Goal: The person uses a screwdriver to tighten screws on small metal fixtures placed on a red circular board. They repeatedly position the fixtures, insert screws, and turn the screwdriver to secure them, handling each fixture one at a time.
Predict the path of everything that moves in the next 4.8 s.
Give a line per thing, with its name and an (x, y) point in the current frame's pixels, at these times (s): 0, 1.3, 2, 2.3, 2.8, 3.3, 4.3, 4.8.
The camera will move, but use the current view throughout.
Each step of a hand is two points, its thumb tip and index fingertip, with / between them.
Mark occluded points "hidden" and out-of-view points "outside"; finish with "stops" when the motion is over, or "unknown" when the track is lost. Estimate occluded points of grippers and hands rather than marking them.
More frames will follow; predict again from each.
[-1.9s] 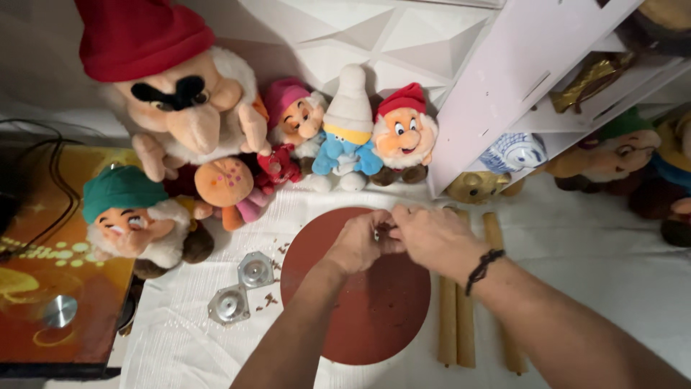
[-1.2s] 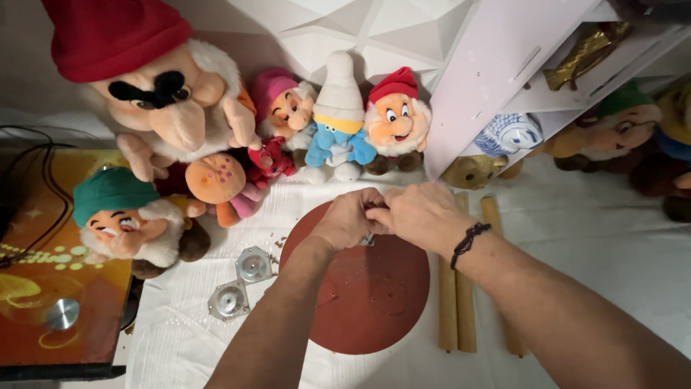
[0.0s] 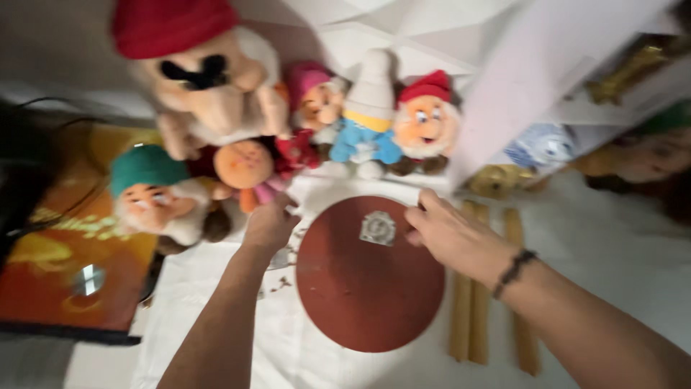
red-handled screwdriver: (415, 229) (413, 234) (414, 234) (417, 234) (413, 241) (413, 239) (395, 229) (392, 230)
left hand: (300, 220)/(293, 207) (332, 236)/(330, 230) (364, 243)/(366, 240) stops
right hand: (417, 234)/(419, 226) (411, 224)/(426, 217) (417, 228)/(430, 225) (416, 228)/(432, 225) (423, 247)/(426, 237) (436, 256)/(423, 242) (412, 236)/(405, 224) (407, 238)/(401, 226)

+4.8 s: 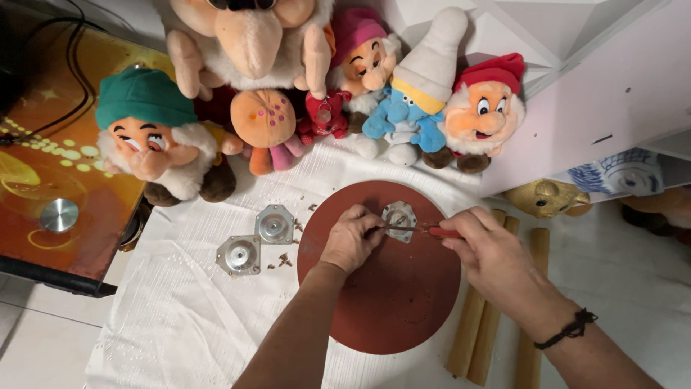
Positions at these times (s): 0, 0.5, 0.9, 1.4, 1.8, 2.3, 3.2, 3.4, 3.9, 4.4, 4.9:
red-handled screwdriver: (432, 230) (419, 229) (404, 224) (399, 220) (397, 219) (390, 220) (448, 211) (476, 232) (467, 240) (473, 259) (483, 267)
left hand: (380, 233)/(382, 224) (380, 232)/(383, 224) (381, 235)/(382, 228) (382, 232)/(384, 226) (382, 234)/(385, 226) (379, 235)/(383, 227) (367, 226)/(370, 211) (374, 243)/(379, 220) (376, 240)/(384, 221) (383, 222)/(383, 195) (378, 212)/(379, 206)
right hand: (448, 243)/(445, 228) (447, 243)/(426, 226) (448, 234)/(418, 227) (407, 227)/(418, 213) (408, 225)/(423, 212) (395, 222)/(417, 207) (445, 215)/(476, 204) (497, 231)/(514, 236) (513, 245)/(506, 254) (514, 266)/(503, 276) (520, 274)/(511, 280)

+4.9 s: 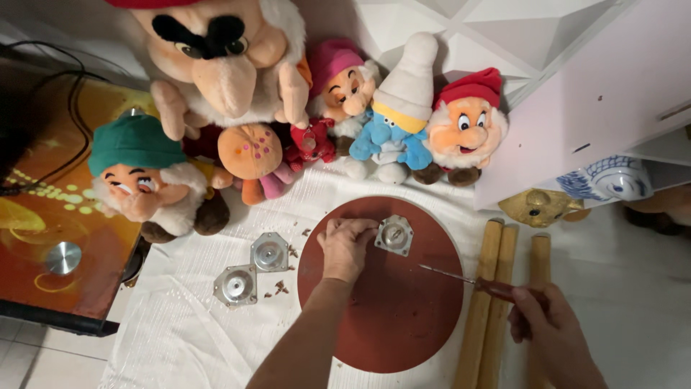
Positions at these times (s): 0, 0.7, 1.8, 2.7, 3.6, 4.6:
red-handled screwdriver: (483, 285) (490, 251) (484, 233) (480, 232) (479, 235) (454, 225)
left hand: (373, 235)/(374, 229) (415, 233)/(415, 227) (411, 232)/(412, 230) (410, 232)/(413, 234) (411, 241)/(414, 237) (408, 241)/(410, 236)
right hand: (520, 291)/(513, 297) (526, 253)/(526, 256) (518, 238)/(518, 235) (511, 236)/(512, 231) (508, 238)/(508, 230) (474, 234)/(473, 218)

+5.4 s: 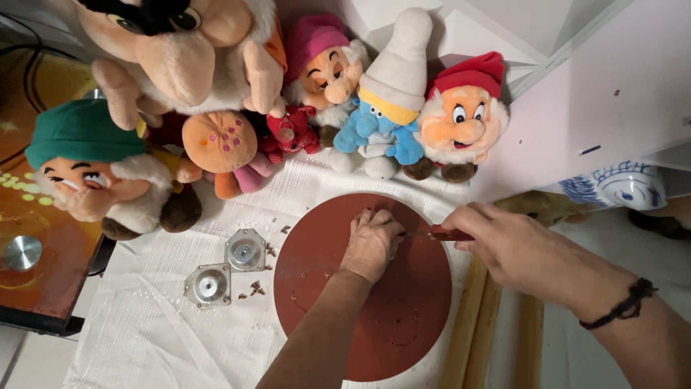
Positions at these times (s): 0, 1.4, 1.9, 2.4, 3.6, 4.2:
red-handled screwdriver: (439, 232) (430, 234) (435, 234) (424, 235) (433, 230) (420, 233)
left hand: (399, 239)/(401, 232) (343, 264)/(340, 237) stops
right hand: (474, 245)/(446, 225) (445, 242)/(433, 216) (435, 241)/(447, 211) (422, 243)/(441, 216) (446, 242)/(440, 221) (446, 241)/(436, 229)

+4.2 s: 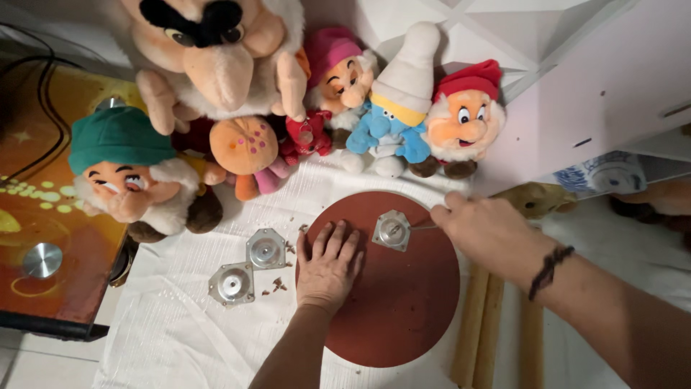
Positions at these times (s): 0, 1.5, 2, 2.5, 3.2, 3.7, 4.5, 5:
red-handled screwdriver: (435, 224) (443, 214) (438, 222) (431, 219) (467, 246) (457, 306) (435, 303) (441, 309)
left hand: (360, 256)/(355, 231) (356, 255)/(352, 230) (359, 256)/(355, 231) (361, 254)/(355, 229) (354, 258)/(352, 230) (281, 270)/(270, 224) (281, 267)/(268, 220) (275, 273)/(270, 224)
right hand: (460, 229)/(450, 219) (438, 217)/(457, 216) (439, 227)/(452, 213) (455, 233)/(448, 224) (466, 244)/(474, 254) (464, 320)/(465, 317) (442, 318)/(446, 316) (449, 320)/(450, 321)

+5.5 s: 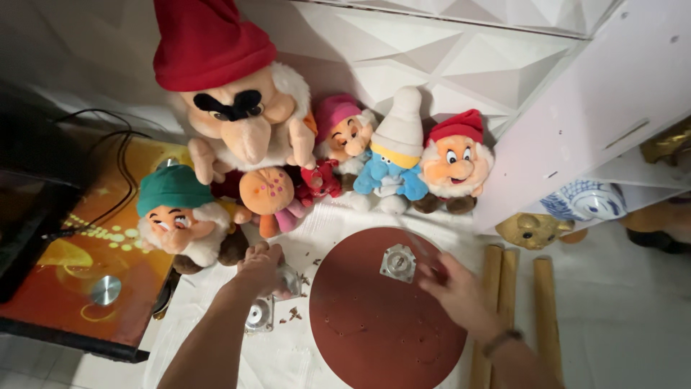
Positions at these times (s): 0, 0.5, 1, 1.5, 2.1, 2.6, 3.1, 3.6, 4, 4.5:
red-handled screwdriver: (432, 270) (387, 248) (440, 253) (475, 266) (468, 323) (433, 274) (417, 272) (416, 270) (418, 266) (432, 273)
red circular board: (389, 310) (385, 308) (411, 309) (424, 318) (403, 327) stops
metal mounting plate: (398, 263) (391, 264) (433, 273) (458, 294) (442, 346) (436, 349) stops
metal mounting plate: (287, 282) (277, 290) (317, 307) (361, 283) (388, 265) (394, 282) (392, 281) (390, 280) (392, 281) (386, 281)
left hand: (286, 297)/(281, 261) (271, 278)/(263, 277) (304, 293)/(298, 295) (348, 269)/(342, 271) (393, 248)/(385, 243) (385, 295)/(374, 259) (382, 304)/(374, 276) (381, 304)/(373, 274) (379, 301)/(368, 273) (313, 260)/(307, 256)
right hand: (423, 282)/(428, 267) (394, 260)/(398, 248) (440, 271)/(448, 259) (459, 291)/(474, 278) (444, 347)/(469, 335) (417, 302)/(435, 294) (403, 294)/(421, 288) (401, 291)/(418, 288) (405, 293)/(421, 286) (419, 301)/(430, 297)

